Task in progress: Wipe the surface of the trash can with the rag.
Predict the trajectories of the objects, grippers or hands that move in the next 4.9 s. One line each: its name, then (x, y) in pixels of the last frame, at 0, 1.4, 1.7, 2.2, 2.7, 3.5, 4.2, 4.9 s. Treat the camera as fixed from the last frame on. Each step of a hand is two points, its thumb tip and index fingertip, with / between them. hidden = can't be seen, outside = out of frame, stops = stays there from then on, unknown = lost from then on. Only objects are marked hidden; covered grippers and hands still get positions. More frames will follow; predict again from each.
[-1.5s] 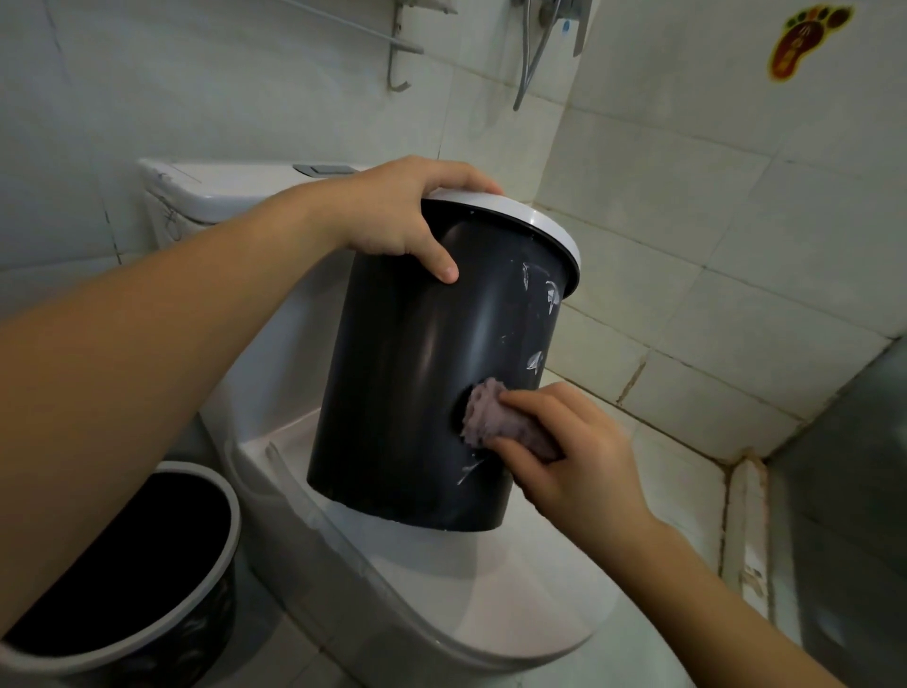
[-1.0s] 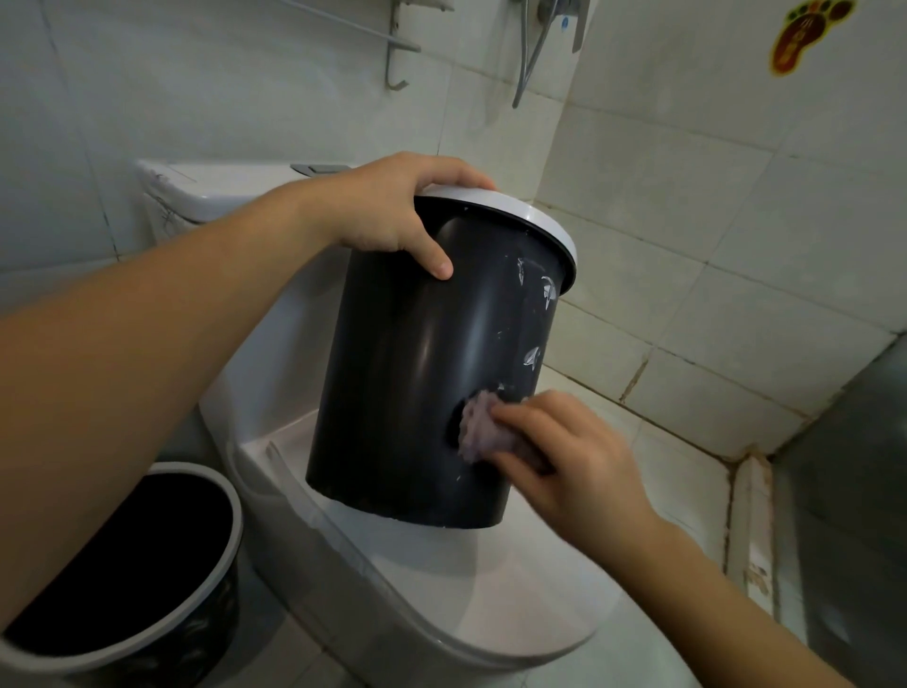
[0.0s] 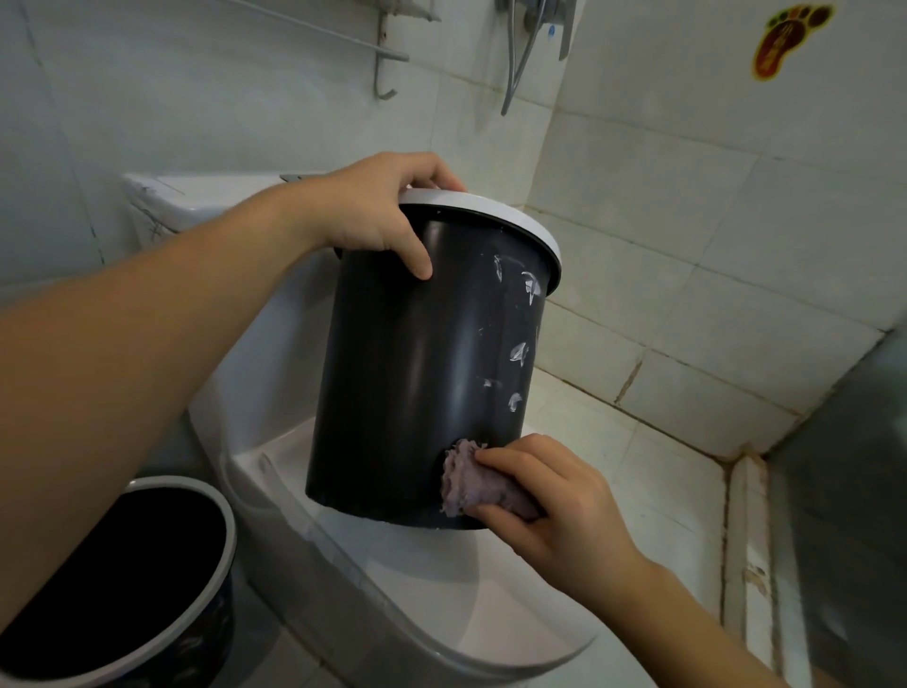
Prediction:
black trash can with white rim and deer print: (422, 360) (424, 376) stops
purple rag: (478, 482) (457, 483) (487, 363) (461, 442) (472, 404) (502, 278) (497, 349) (524, 303)
left hand: (426, 276)/(462, 203) (448, 292)/(497, 207) (449, 293)/(498, 207) (446, 293)/(492, 206) (444, 293)/(488, 208) (468, 301)/(516, 212) (448, 292)/(498, 206) (445, 291)/(496, 210)
right hand: (473, 493)/(481, 450) (459, 489)/(459, 450) (484, 377)/(492, 339) (459, 456)/(469, 415) (478, 413)/(479, 382) (496, 286)/(505, 256) (497, 355)/(495, 325) (521, 311)/(522, 284)

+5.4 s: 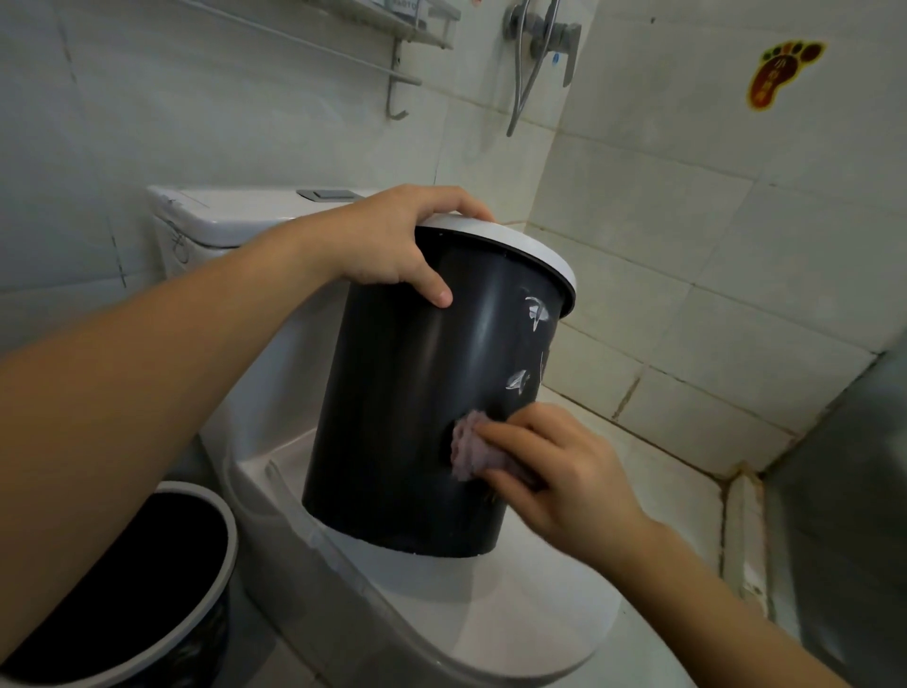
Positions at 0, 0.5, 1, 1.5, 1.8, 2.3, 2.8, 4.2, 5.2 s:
purple rag: (482, 450) (461, 518) (486, 487) (488, 483) (507, 444) (547, 325) (540, 342) (533, 327) (556, 324)
left hand: (446, 302)/(494, 223) (441, 299)/(487, 221) (438, 297)/(482, 216) (468, 288)/(482, 217) (459, 290)/(494, 217) (481, 302)/(517, 223) (477, 303)/(514, 227) (471, 301)/(504, 226) (480, 304)/(517, 230)
right hand: (487, 455)/(482, 420) (463, 525)/(457, 485) (483, 499)/(489, 452) (485, 497)/(493, 453) (508, 458)/(507, 423) (534, 316)/(553, 301) (547, 328)/(553, 303) (528, 345)/(539, 320) (550, 318)/(557, 291)

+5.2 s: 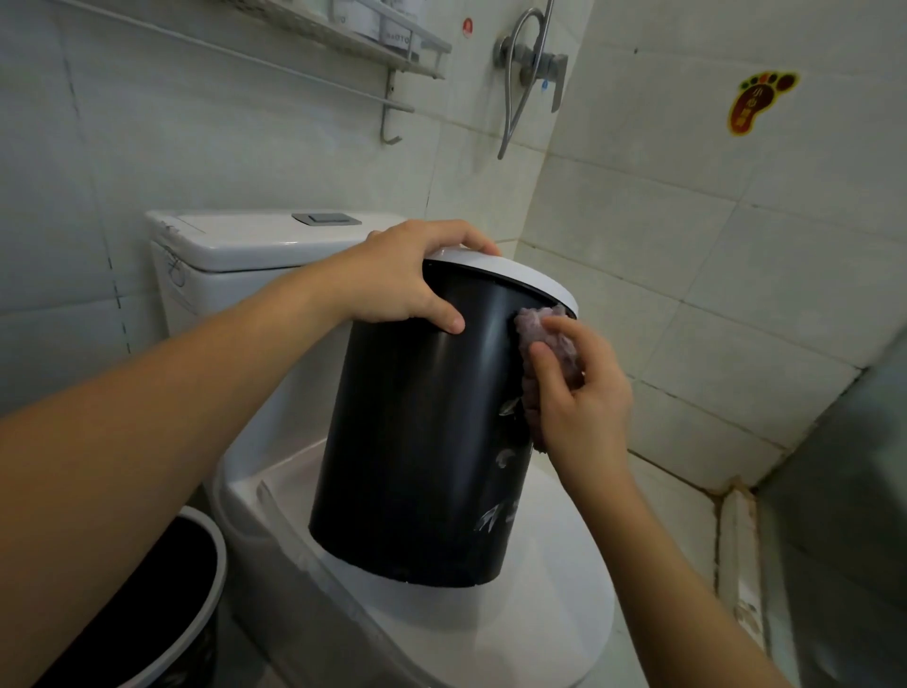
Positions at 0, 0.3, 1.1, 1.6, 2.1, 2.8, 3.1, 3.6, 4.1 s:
purple rag: (543, 348) (550, 353) (539, 335) (545, 327) (522, 352) (529, 325) (524, 338) (500, 354) (481, 394)
left hand: (469, 329)/(504, 257) (474, 330)/(511, 259) (474, 328)/(492, 266) (466, 325)/(486, 262) (461, 324)/(472, 258) (477, 329)/(496, 262) (472, 326)/(498, 260) (474, 326)/(494, 265) (471, 321)/(486, 262)
right hand: (537, 341)/(543, 316) (545, 345)/(563, 314) (525, 354)/(546, 325) (547, 343)/(553, 316) (530, 366)/(532, 338) (529, 344)/(539, 312) (525, 366)/(535, 322) (517, 381)/(509, 341) (504, 416)/(492, 378)

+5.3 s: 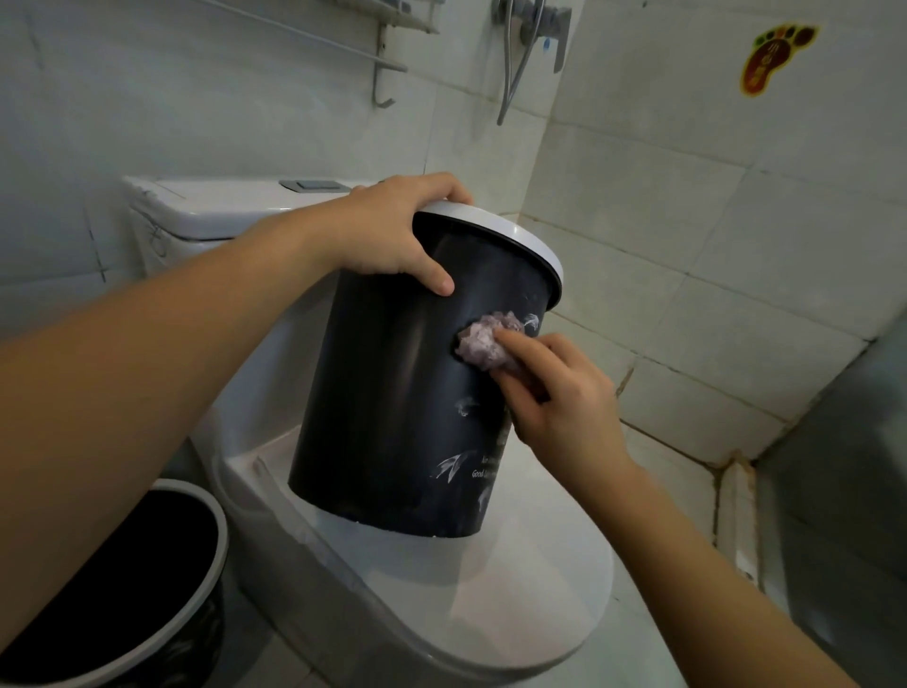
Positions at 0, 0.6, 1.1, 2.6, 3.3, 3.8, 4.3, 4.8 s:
black trash can with white rim and deer print: (415, 369) (415, 370) (416, 370) (434, 370) (428, 369) (426, 366) (425, 368) (436, 364)
purple rag: (489, 343) (483, 367) (482, 384) (484, 425) (455, 498) (450, 497) (459, 499) (465, 485)
left hand: (455, 294)/(471, 221) (454, 298)/(470, 221) (455, 297)/(474, 220) (473, 305)/(500, 207) (463, 303)/(495, 206) (459, 303)/(487, 206) (469, 309)/(493, 207) (445, 294)/(465, 205)
right hand: (498, 363)/(500, 331) (493, 387)/(495, 354) (498, 404)/(494, 370) (495, 446)/(493, 409) (478, 507)/(462, 480) (474, 506)/(456, 484) (480, 509)/(466, 484) (489, 497)/(473, 470)

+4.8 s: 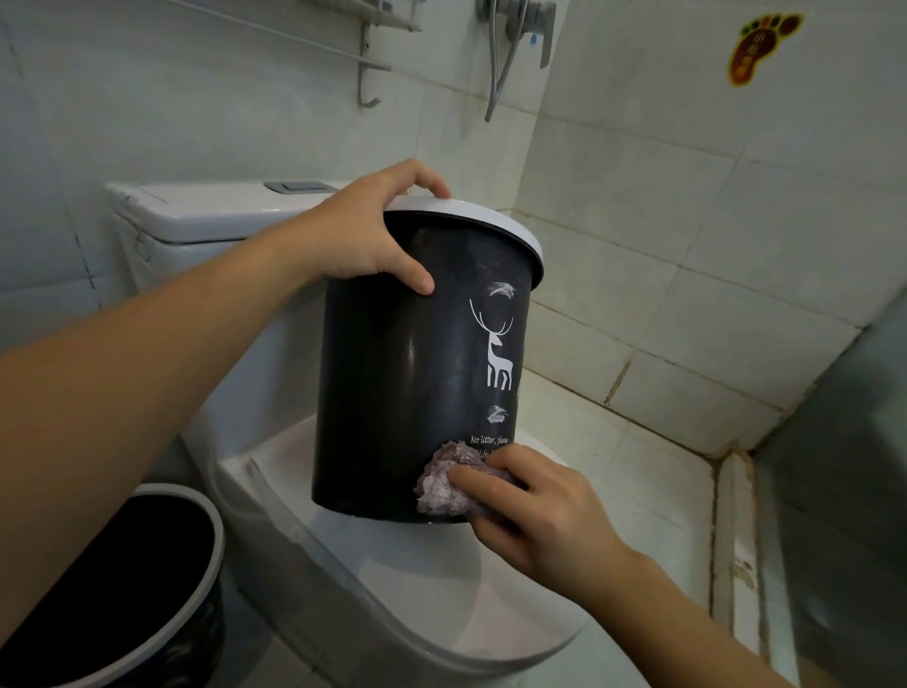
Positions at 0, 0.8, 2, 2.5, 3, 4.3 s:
black trash can with white rim and deer print: (421, 360) (433, 359) (434, 372) (438, 381) stops
purple rag: (452, 479) (457, 472) (465, 377) (499, 288) (504, 266) (485, 357)
left hand: (428, 290)/(445, 202) (444, 284)/(468, 200) (463, 297)/(486, 216) (460, 283)/(492, 218) (453, 279)/(503, 221) (465, 285)/(490, 219)
right hand: (476, 491)/(460, 464) (479, 486)/(460, 457) (486, 396)/(467, 363) (510, 312)/(502, 274) (513, 278)/(507, 248) (506, 377)/(492, 341)

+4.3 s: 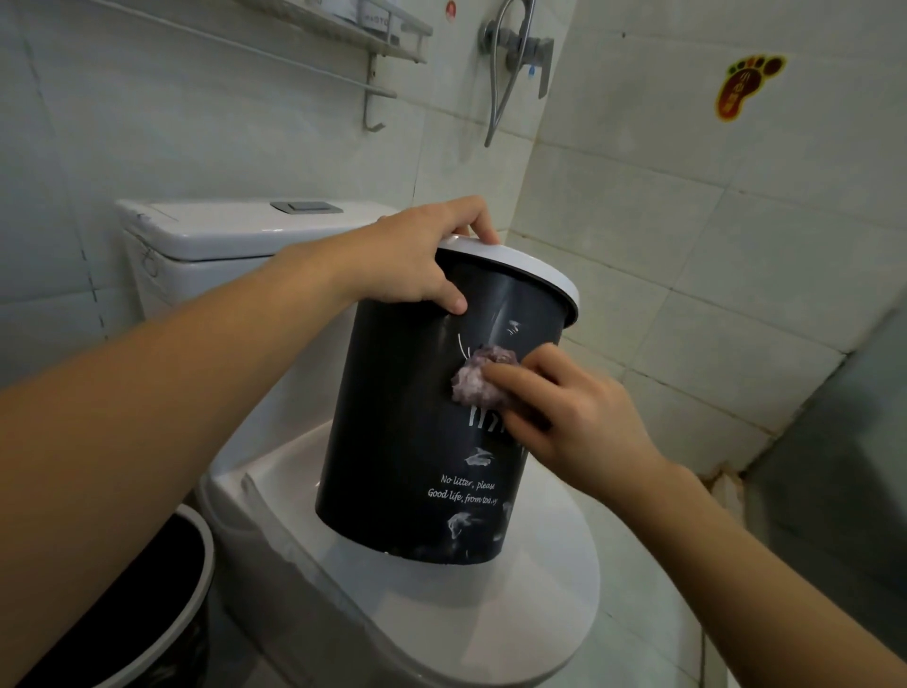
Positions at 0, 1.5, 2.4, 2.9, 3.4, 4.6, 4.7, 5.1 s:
black trash can with white rim and deer print: (438, 401) (433, 397) (435, 390) (432, 386) (429, 380) stops
purple rag: (485, 379) (493, 367) (491, 359) (480, 401) (481, 426) (468, 440) (452, 481) (475, 441)
left hand: (467, 308)/(492, 246) (467, 308)/(483, 241) (472, 318)/(479, 238) (470, 318)/(475, 237) (456, 307)/(462, 231) stops
right hand: (506, 398)/(492, 363) (507, 388)/(497, 353) (503, 380)/(498, 347) (498, 420)/(488, 386) (499, 445)/(490, 410) (483, 458)/(473, 427) (469, 502)/(457, 472) (494, 457)/(483, 431)

